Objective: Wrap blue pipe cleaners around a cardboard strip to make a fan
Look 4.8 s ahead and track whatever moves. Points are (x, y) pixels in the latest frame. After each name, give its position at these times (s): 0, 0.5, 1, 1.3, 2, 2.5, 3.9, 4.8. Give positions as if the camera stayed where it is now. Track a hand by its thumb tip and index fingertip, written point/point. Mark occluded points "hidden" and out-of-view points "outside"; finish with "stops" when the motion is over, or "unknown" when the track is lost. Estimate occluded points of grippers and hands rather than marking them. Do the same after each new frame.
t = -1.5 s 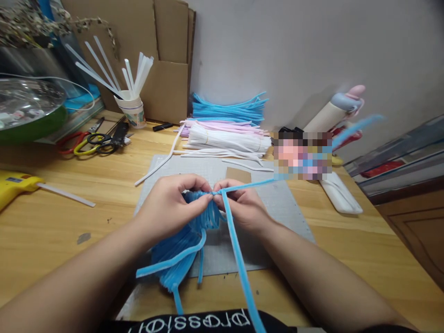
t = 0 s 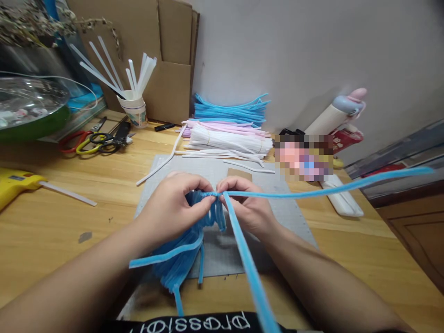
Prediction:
blue looped pipe cleaner fan piece: (182, 244) (182, 245) (181, 244) (181, 244) (182, 244) (180, 248) (177, 248) (171, 252)
long blue pipe cleaner: (226, 194) (227, 197) (227, 191) (228, 190) (226, 186) (223, 192) (218, 189) (219, 206)
left hand: (212, 197)/(213, 196) (213, 199)/(212, 197) (212, 198)/(213, 198) (212, 198)/(212, 198) (210, 195)/(216, 196) (212, 195)/(211, 196) (208, 192)/(208, 194) (206, 201)/(208, 205)
right hand: (219, 197)/(219, 194) (215, 206)/(222, 199) (218, 195)/(219, 193) (221, 195)/(219, 194) (223, 190)/(225, 189) (220, 193)/(224, 191) (219, 208)/(221, 210) (241, 218)/(222, 236)

